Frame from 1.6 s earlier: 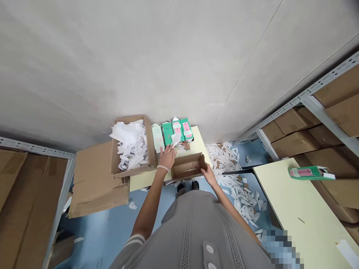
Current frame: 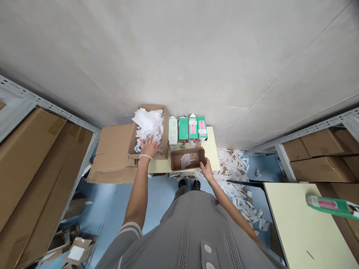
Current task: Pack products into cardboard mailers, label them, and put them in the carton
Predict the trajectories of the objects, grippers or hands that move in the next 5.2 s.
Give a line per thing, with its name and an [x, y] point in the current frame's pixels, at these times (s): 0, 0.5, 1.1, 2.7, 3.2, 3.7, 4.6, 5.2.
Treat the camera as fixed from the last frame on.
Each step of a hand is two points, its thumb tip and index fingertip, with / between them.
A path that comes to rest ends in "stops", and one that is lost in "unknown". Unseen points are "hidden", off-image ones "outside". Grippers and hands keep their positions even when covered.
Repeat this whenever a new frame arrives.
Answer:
small brown cardboard mailer box: [187, 159] [186, 159] [186, 158] [186, 158] [186, 161] [184, 160] [186, 164] [242, 189]
clear plastic cushioning wrap: hidden hidden [150, 140] [188, 158] hidden hidden [185, 164] [240, 189]
torn white wrapping sheet: [144, 119] [144, 119] [137, 125] [125, 138] stops
left hand: [159, 144]/[159, 145] [157, 144]/[159, 143] [146, 149]/[150, 144] [183, 165]/[181, 167] unknown
right hand: [201, 163]/[205, 157] [199, 163]/[202, 157] [200, 162]/[202, 157] [200, 163]/[202, 158] [200, 165]/[201, 160] [198, 164]/[200, 160] [200, 171]/[202, 167] [254, 207]/[254, 201]

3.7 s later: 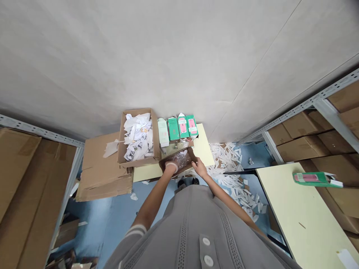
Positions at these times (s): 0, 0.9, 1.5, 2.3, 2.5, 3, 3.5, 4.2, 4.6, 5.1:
small brown cardboard mailer box: [178, 161] [180, 163] [240, 181] [334, 253] [345, 250] outside outside outside outside outside
clear plastic cushioning wrap: hidden [178, 164] [244, 183] [347, 259] outside outside outside outside outside outside
right hand: [192, 162]/[194, 158] [195, 168]/[196, 164] [249, 193]/[249, 188] outside outside outside/[355, 256] outside outside outside outside

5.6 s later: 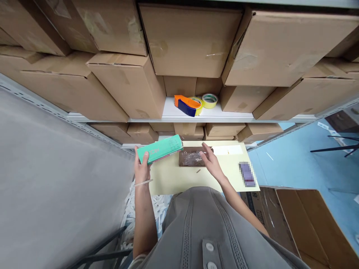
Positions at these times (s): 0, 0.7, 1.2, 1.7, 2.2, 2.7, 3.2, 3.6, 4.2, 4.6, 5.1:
green and pink product box: [160, 149] [198, 154] [197, 154] [194, 154] stops
right hand: [202, 152]/[203, 142] [214, 153]/[211, 148] [212, 154]/[210, 150] [213, 153]/[214, 146] [213, 156]/[216, 150] [208, 158]/[211, 152] [202, 160]/[204, 155] [199, 159]/[203, 158] [209, 160]/[209, 154] [208, 157]/[210, 156] [208, 154]/[212, 152]

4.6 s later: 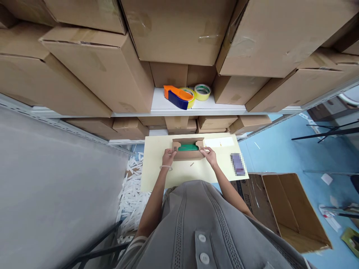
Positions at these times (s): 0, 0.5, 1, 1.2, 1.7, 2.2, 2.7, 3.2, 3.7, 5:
orange and blue tape dispenser: [179, 97] [179, 97] [179, 97] [179, 97] [179, 97] [179, 97] [179, 97] [177, 96] [187, 102] [201, 147]
left hand: [175, 152]/[172, 151] [175, 151]/[168, 148] [176, 151]/[177, 138] [175, 152]/[179, 141] [175, 152]/[181, 148] [193, 160]/[193, 149] [189, 161]/[193, 151] [187, 162]/[192, 152] [187, 162]/[192, 151] [184, 143]/[191, 148]
right hand: [201, 151]/[203, 150] [201, 148]/[205, 146] [197, 150]/[197, 137] [196, 159]/[197, 140] [198, 160]/[196, 149] [198, 158]/[196, 148] [194, 144]/[192, 132] [173, 99]/[181, 97] [186, 102]/[191, 108] [204, 138]/[212, 144]

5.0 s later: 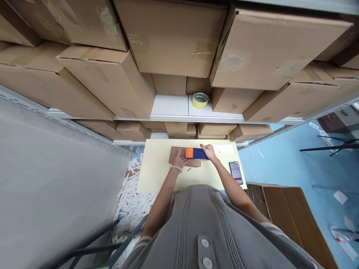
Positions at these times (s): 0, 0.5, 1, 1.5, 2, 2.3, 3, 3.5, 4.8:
orange and blue tape dispenser: [197, 153] [195, 153] [193, 153] [184, 151] [183, 152] [181, 152] [182, 151] [182, 151] [212, 157]
left hand: [181, 148]/[188, 153] [185, 150]/[183, 152] [183, 152]/[179, 151] [166, 151]/[162, 152] [171, 154]/[169, 154] unknown
right hand: [200, 144]/[208, 151] [198, 144]/[205, 151] [197, 144]/[201, 154] [187, 144]/[192, 152] [185, 144]/[190, 152] [185, 144]/[189, 152] [184, 144]/[188, 151] [182, 145]/[188, 150] [212, 152]/[216, 154]

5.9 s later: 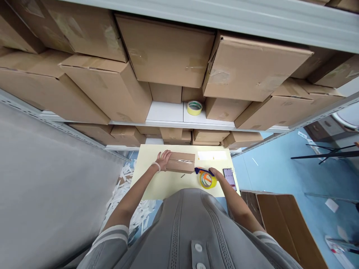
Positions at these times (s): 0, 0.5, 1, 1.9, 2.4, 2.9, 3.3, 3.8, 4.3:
orange and blue tape dispenser: [206, 176] [214, 152] [170, 112] stops
left hand: [165, 171]/[172, 153] [165, 171]/[172, 153] [165, 172]/[172, 154] [166, 172]/[172, 154] [165, 164]/[160, 159] [169, 163]/[167, 159] [160, 163]/[160, 163] [160, 171]/[164, 173] [154, 166]/[158, 167]
right hand: [210, 167]/[210, 173] [222, 146]/[220, 156] [173, 109]/[176, 115] [196, 141]/[195, 143] [198, 167]/[195, 168] [200, 160]/[197, 159] [196, 161]/[193, 162] [197, 168]/[194, 170] [199, 159]/[195, 161]

